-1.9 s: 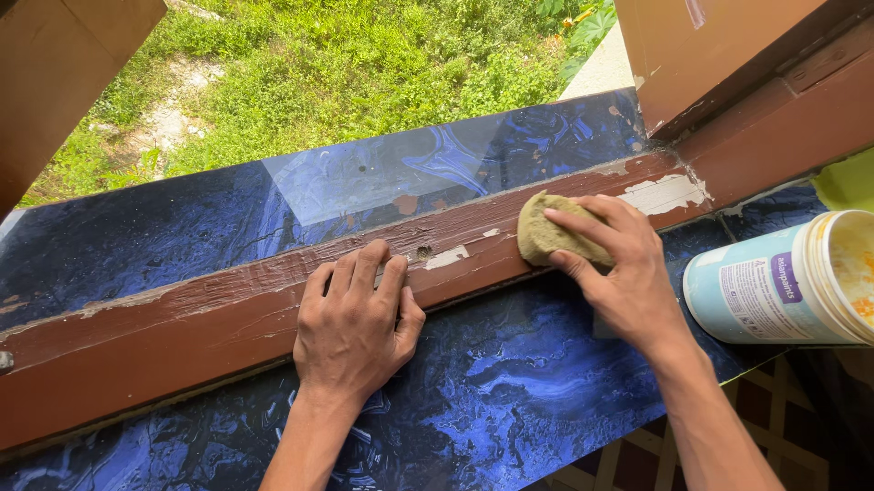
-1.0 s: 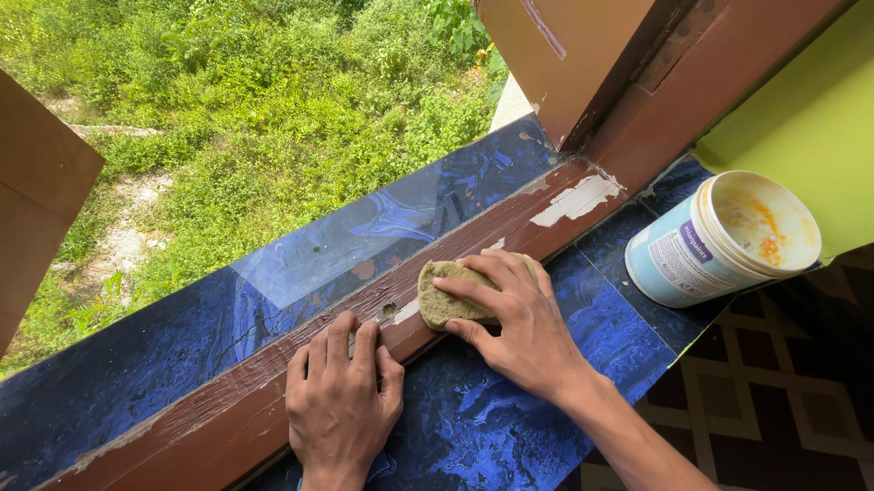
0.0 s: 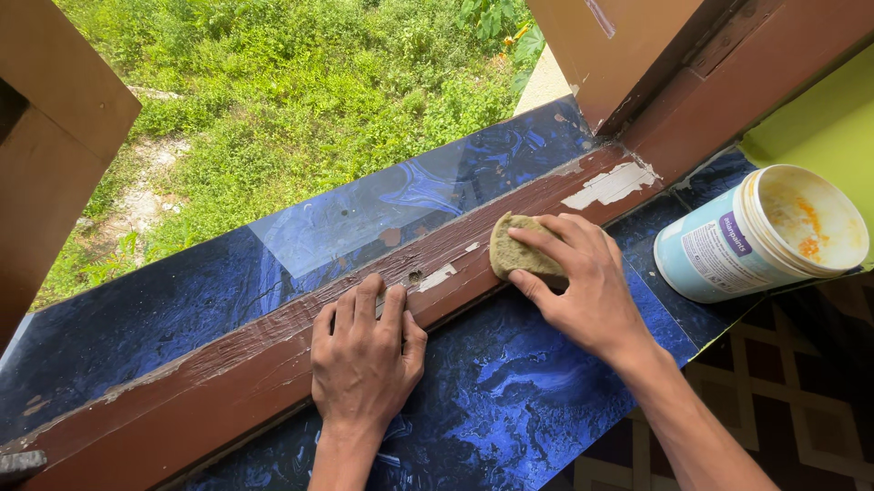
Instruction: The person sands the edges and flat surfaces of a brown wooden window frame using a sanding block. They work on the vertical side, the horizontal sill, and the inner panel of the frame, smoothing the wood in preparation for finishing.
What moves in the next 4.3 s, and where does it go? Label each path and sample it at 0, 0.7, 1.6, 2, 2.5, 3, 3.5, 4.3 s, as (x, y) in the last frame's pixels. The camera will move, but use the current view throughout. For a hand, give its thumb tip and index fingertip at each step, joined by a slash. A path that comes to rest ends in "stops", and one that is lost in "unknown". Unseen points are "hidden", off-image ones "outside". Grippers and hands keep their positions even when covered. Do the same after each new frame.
olive-yellow sanding sponge block: (539, 248) (477, 277) (634, 170) (625, 187) (568, 200) (628, 169) (579, 192) (612, 163)
left hand: (407, 316)/(394, 287) (408, 315)/(395, 287) (422, 302)/(413, 276) (492, 237)/(487, 220) (493, 229)/(484, 223) stops
right hand: (513, 280)/(517, 232) (433, 321)/(430, 269) (598, 182)/(601, 154) (578, 208)/(591, 173) (531, 228)/(531, 193) (585, 174)/(592, 156) (526, 207)/(544, 181) (576, 170)/(582, 156)

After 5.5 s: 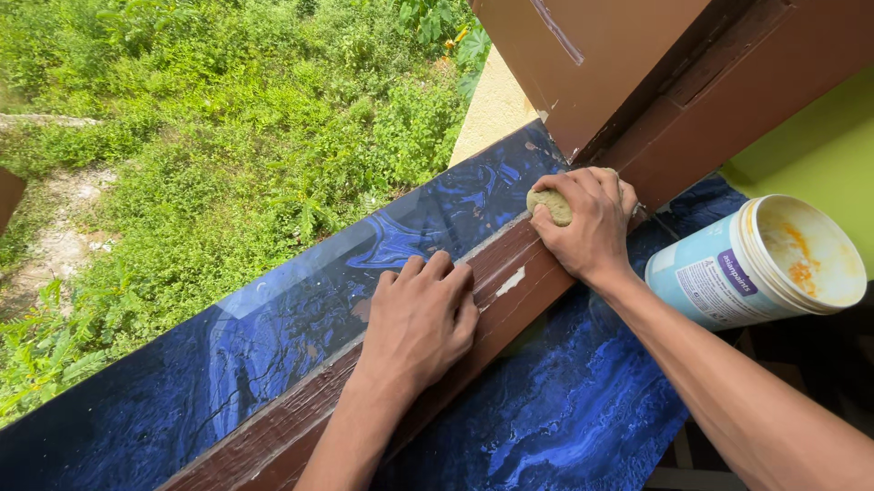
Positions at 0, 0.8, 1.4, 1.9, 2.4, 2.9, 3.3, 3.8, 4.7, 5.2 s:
olive-yellow sanding sponge block: (574, 200) (568, 207) (562, 213) (567, 209) (569, 206) (579, 195) (549, 217) (578, 205) (467, 271) (401, 317)
left hand: (468, 298)/(461, 287) (471, 311)/(467, 291) (472, 302)/(466, 287) (478, 299)/(472, 287) (480, 300)/(475, 285) (476, 298)/(468, 287) (475, 294)/(466, 282) (482, 298)/(475, 286) (366, 402)/(360, 369) (320, 476)/(301, 436)
right hand: (536, 212)/(538, 193) (533, 217)/(551, 190) (524, 229)/(540, 193) (523, 229)/(542, 191) (528, 225)/(544, 190) (540, 210)/(557, 179) (511, 236)/(527, 199) (539, 217)/(557, 185) (444, 302)/(438, 257) (393, 364)/(362, 318)

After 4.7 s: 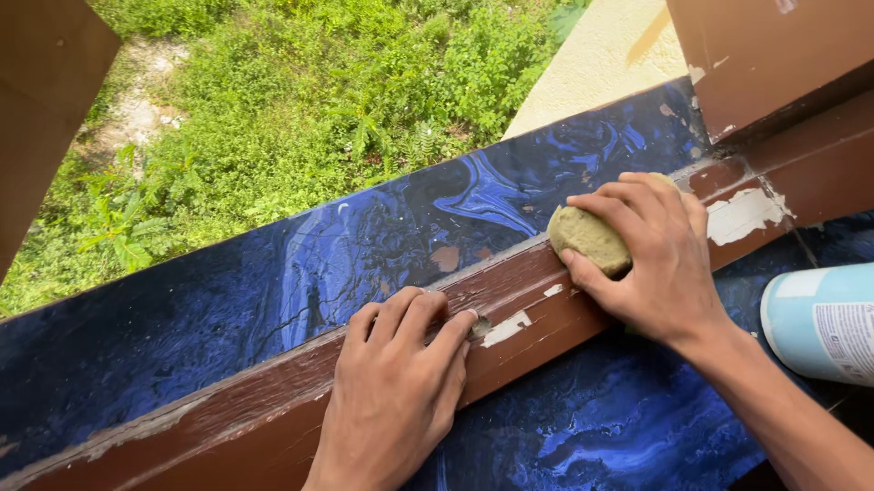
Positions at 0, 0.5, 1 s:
olive-yellow sanding sponge block: (615, 228) (526, 262) (511, 274)
left hand: (466, 347)/(466, 309) (395, 407)/(384, 360) (380, 438)/(368, 395)
right hand: (571, 257)/(581, 200) (500, 313)/(478, 249) (486, 336)/(463, 277)

